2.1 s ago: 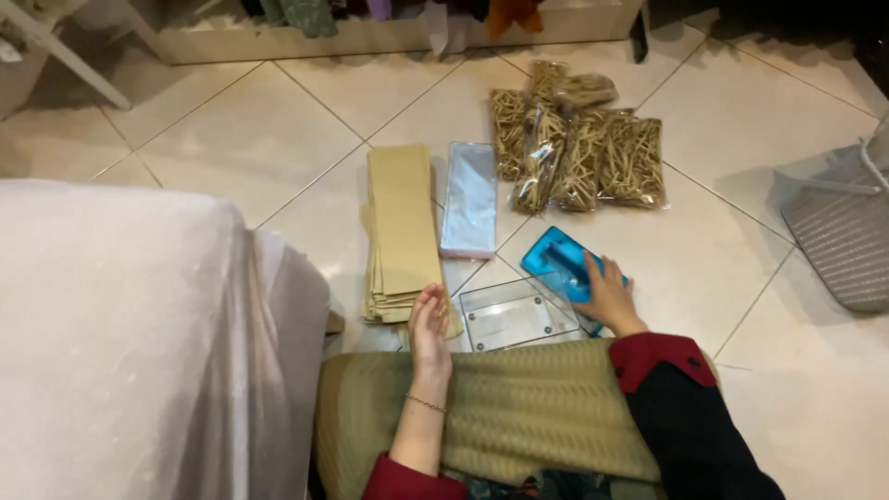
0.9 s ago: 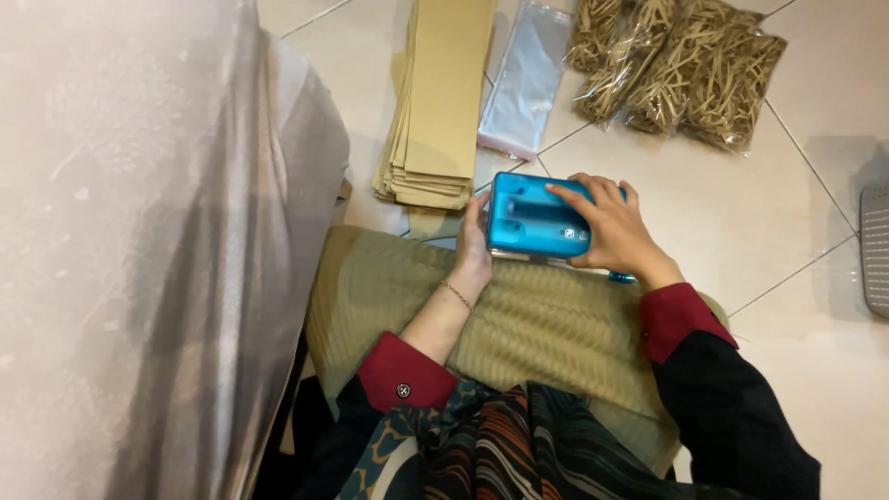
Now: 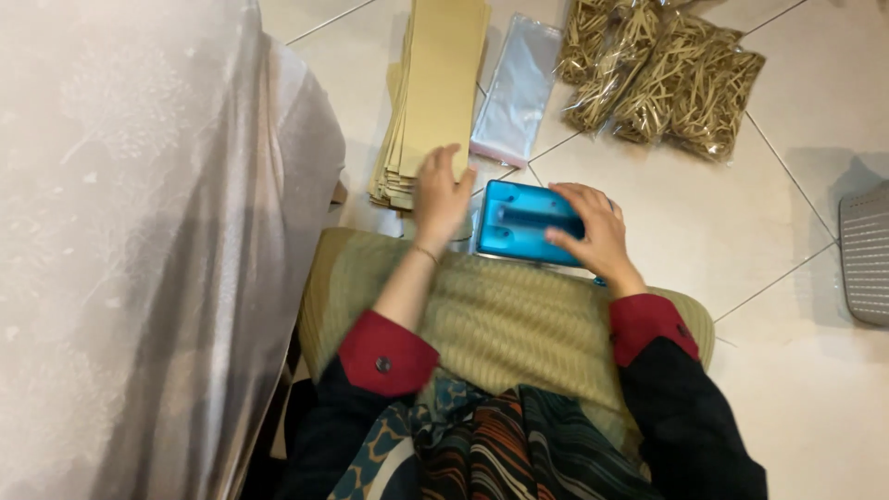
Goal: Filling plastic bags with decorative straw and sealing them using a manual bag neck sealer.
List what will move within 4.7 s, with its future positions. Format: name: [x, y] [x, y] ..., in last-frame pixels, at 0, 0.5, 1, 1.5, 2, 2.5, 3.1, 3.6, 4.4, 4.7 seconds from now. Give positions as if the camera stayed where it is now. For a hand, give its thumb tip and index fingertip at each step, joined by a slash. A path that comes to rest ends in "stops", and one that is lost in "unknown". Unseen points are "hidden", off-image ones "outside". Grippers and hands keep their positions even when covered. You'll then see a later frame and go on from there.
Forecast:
brown paper sheet: [440, 86] [435, 91] [461, 129] [548, 174] [555, 179] [550, 172] [558, 169] [552, 177] [557, 155] [558, 153]
left hand: [472, 169]/[457, 146] [404, 158]/[383, 150] [459, 167]/[453, 166] [528, 212]/[516, 209] [533, 213]/[520, 198] [549, 224]/[514, 177] [565, 247]/[506, 153] [560, 243]/[509, 155] [557, 249]/[517, 153] [556, 245]/[526, 154]
right hand: [541, 235]/[550, 187] [552, 205]/[573, 190] [584, 202]/[590, 192] [581, 217]/[582, 212] [581, 236]/[638, 208] [570, 221]/[604, 243] [620, 173]/[625, 174] [652, 242]/[645, 233] [641, 176]/[639, 184] [605, 260]/[601, 251]

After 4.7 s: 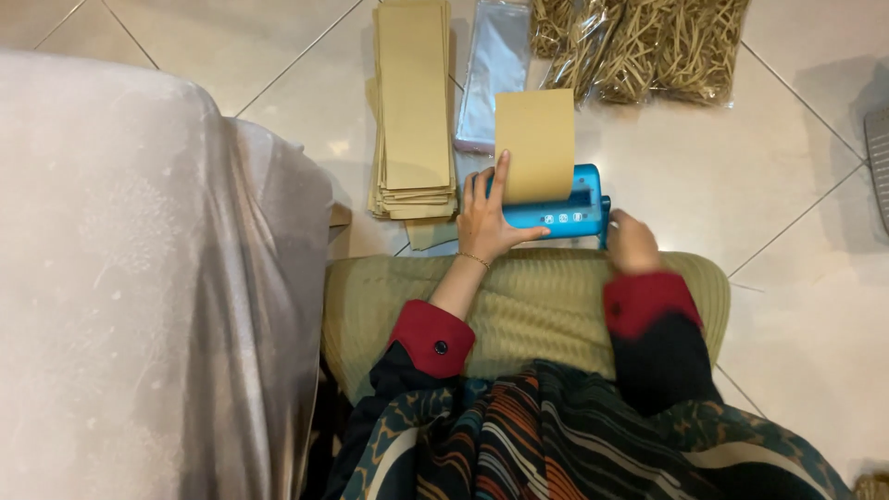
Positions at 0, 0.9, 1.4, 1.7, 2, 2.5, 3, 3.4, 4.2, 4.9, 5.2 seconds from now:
brown paper sheet: [535, 146] [536, 169] [537, 186] [540, 198] hidden hidden hidden hidden hidden hidden hidden
brown paper sheet: [414, 96] [414, 96] [414, 96] [414, 96] [414, 96] [414, 96] [419, 102] [427, 96] [573, 157] [563, 167] [556, 155]
left hand: [550, 232]/[504, 153] [551, 235]/[526, 164] [547, 237]/[521, 162] [549, 237]/[525, 164] [550, 235]/[525, 169] [530, 202]/[512, 163] [442, 189]/[426, 144] [452, 155]/[436, 143] [539, 196]/[531, 186] [539, 198]/[523, 191] [539, 198]/[520, 196]
right hand: [613, 229]/[608, 220] [640, 172]/[633, 158] [631, 237]/[625, 231] [605, 163]/[603, 162] [634, 234]/[628, 243] [641, 160]/[622, 171] [676, 207]/[658, 209] [650, 204]/[642, 200] [591, 182]/[598, 175] [582, 192]/[589, 183] [585, 206]/[608, 177]

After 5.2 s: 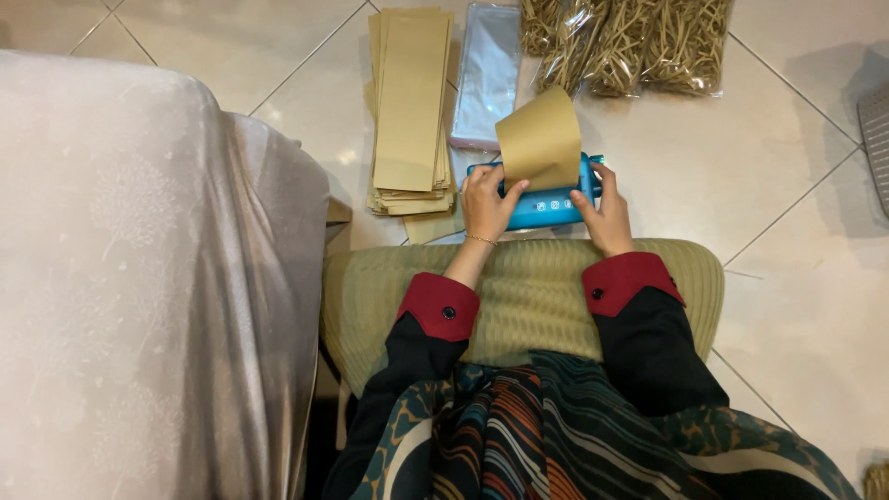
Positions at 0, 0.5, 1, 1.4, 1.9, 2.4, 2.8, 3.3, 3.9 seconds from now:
brown paper sheet: [540, 142] [542, 148] [539, 147] [538, 151] [534, 129] [534, 136] [545, 146] [542, 156] [544, 170]
left hand: [526, 185]/[509, 184] [551, 198]/[489, 133] [560, 214]/[511, 133] [557, 214]/[515, 135] [558, 207]/[518, 143] [555, 209]/[518, 144] [554, 213]/[525, 143] [553, 207]/[520, 148] [554, 203]/[519, 148]
right hand: [570, 190]/[592, 162] [570, 192]/[594, 218] [613, 132]/[615, 130] [612, 229]/[608, 228] [600, 199]/[602, 201] [595, 149]/[592, 147] [624, 190]/[626, 175] [615, 218]/[611, 213] [599, 206]/[600, 200]

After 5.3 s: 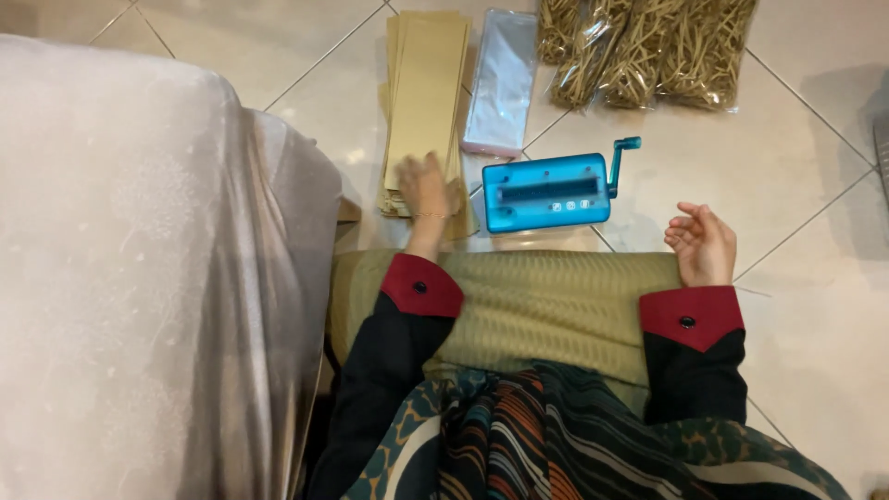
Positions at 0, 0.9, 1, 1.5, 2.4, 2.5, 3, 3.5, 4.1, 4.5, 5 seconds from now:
brown paper sheet: [425, 104] [457, 88] [526, 122] [536, 163] [524, 152] [529, 150] [530, 161] [532, 156] [538, 139] [541, 149] [533, 163]
left hand: [458, 177]/[432, 157] [483, 152]/[465, 139] [525, 166]/[511, 149] [527, 192]/[516, 184] [549, 216]/[481, 142] [550, 213]/[485, 140] [558, 223]/[501, 138] [552, 221]/[507, 140] [554, 227]/[514, 140] [553, 222]/[516, 142] [551, 221]/[525, 147]
right hand: [702, 205]/[680, 206] [606, 193]/[607, 182] [567, 176]/[576, 150] [563, 195]/[574, 195] [609, 204]/[605, 204] [616, 223]/[612, 230] [609, 173]/[605, 175] [623, 127]/[622, 128] [635, 148]/[631, 145] [628, 225]/[621, 221] [616, 204]/[604, 192]

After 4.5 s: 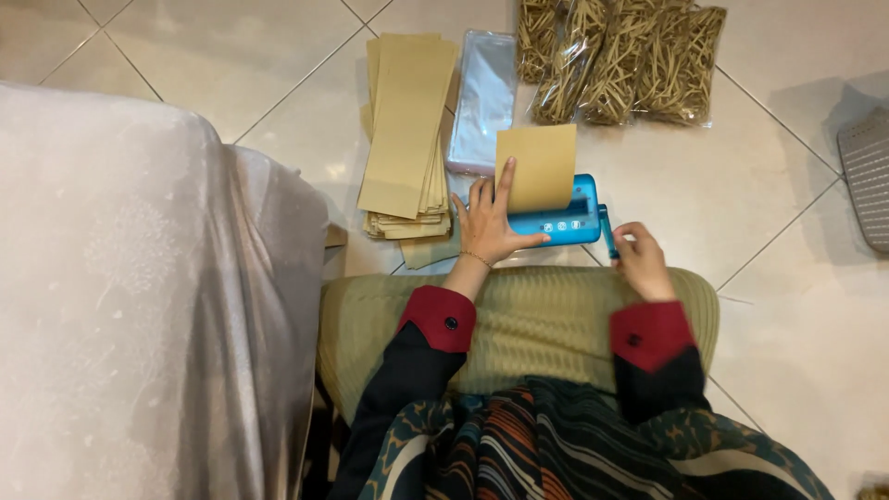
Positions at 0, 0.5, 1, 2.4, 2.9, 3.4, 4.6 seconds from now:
blue hand-crank shredder top: [538, 214] [536, 214] [537, 211] [595, 281] [658, 403] [658, 403] [520, 195]
clear plastic shredder bin: hidden hidden hidden [526, 241] [521, 214] stops
brown paper sheet: [536, 168] [529, 183] [531, 192] hidden hidden hidden hidden
left hand: [550, 240]/[511, 161] [548, 239]/[520, 167] [546, 241]/[524, 171] [550, 219]/[521, 174] unknown
right hand: [620, 238]/[613, 235] [606, 216]/[594, 204] [598, 149]/[601, 152] [608, 250]/[618, 230] outside outside [521, 241]/[506, 160]

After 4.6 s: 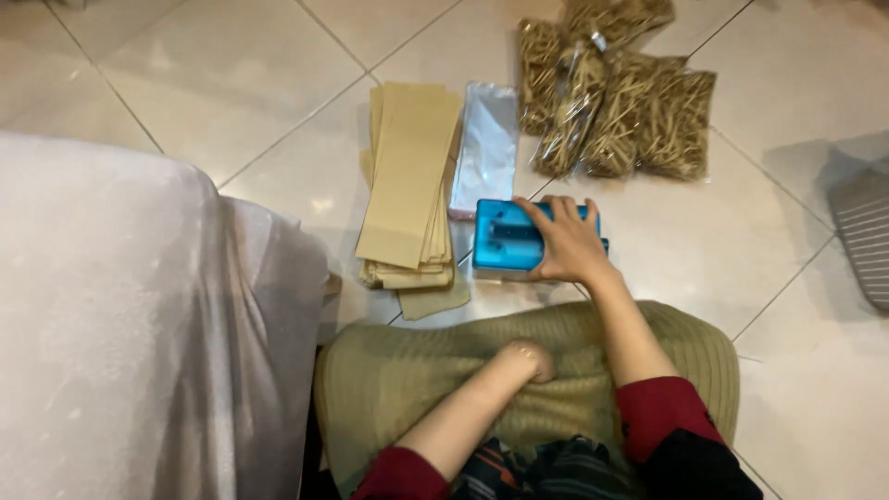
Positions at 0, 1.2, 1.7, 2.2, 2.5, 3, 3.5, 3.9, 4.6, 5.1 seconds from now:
blue hand-crank shredder top: [536, 236] [547, 223] [519, 242] [513, 246] [555, 211] [619, 221] [610, 241] [600, 240] stops
bunch of shredded brown paper: hidden [497, 260] [494, 249] [490, 239] [489, 234] [525, 253] [522, 259] [516, 256] [519, 265] [523, 263]
left hand: [546, 367]/[531, 366] [534, 297]/[515, 304] [519, 271]/[498, 208] [524, 273]/[523, 239] [519, 270]/[523, 253] [515, 281]/[511, 275] [512, 285]/[508, 280] [515, 279]/[512, 275] [520, 283]/[513, 275] [514, 274]/[514, 264]
right hand: [533, 284]/[519, 201] [551, 274]/[539, 185] [530, 295]/[511, 204] [521, 295]/[504, 208] [549, 270]/[559, 173] [587, 240]/[641, 189] [580, 272]/[621, 206] [547, 235]/[541, 207] [522, 274]/[518, 268] [533, 275]/[526, 267]

